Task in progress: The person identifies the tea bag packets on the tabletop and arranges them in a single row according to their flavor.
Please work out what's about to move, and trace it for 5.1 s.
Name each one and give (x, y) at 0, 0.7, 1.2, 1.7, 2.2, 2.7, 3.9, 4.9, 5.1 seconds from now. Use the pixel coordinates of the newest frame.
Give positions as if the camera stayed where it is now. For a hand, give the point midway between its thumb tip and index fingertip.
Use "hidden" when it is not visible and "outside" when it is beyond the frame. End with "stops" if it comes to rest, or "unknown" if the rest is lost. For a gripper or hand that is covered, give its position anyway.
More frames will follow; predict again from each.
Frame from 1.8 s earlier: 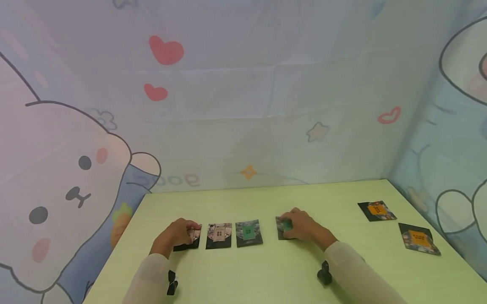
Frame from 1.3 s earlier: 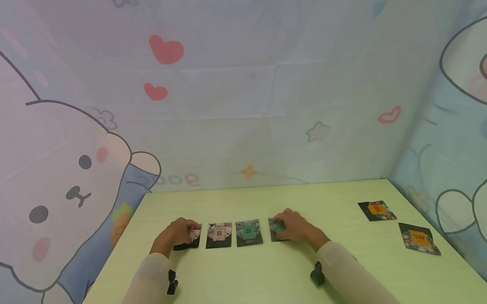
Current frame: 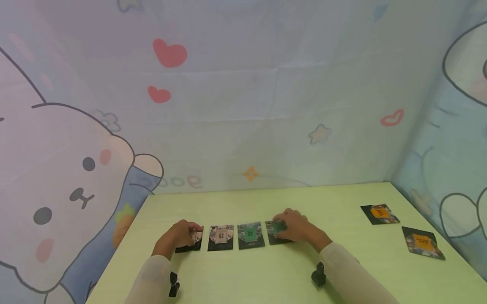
orange tea bag packet: (380, 214) (380, 214) (380, 214) (380, 214) (380, 214) (380, 215) (353, 219) (331, 222) (326, 223)
right hand: (271, 223) (303, 208) (337, 202) (363, 204) (366, 209) (367, 210) (338, 214) (315, 220) (311, 222)

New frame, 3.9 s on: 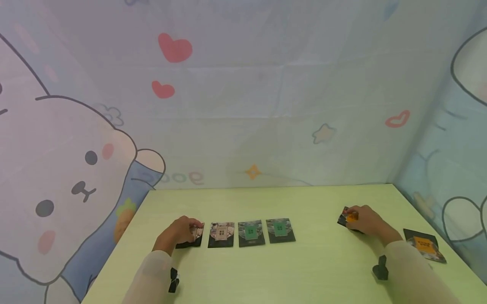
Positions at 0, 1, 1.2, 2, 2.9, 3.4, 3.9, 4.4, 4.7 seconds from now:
orange tea bag packet: (354, 220) (331, 222) (327, 224) (312, 229) (308, 229) stops
right hand: (339, 215) (316, 220) (312, 221) (299, 226) (296, 227) (297, 220) (337, 214) (378, 221) (395, 229)

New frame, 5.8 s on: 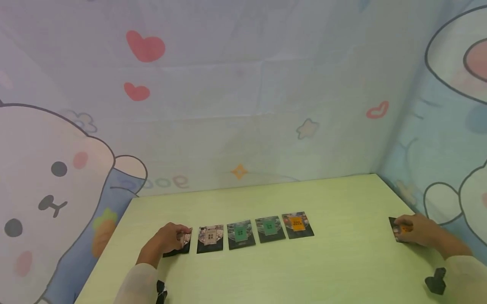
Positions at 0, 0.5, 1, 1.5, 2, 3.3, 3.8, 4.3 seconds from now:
orange tea bag packet: (408, 231) (400, 229) (387, 227) (374, 225) (362, 224) (335, 223) (328, 223) (324, 222)
right hand: (385, 225) (376, 225) (366, 223) (354, 222) (343, 221) (319, 220) (312, 220) (308, 220)

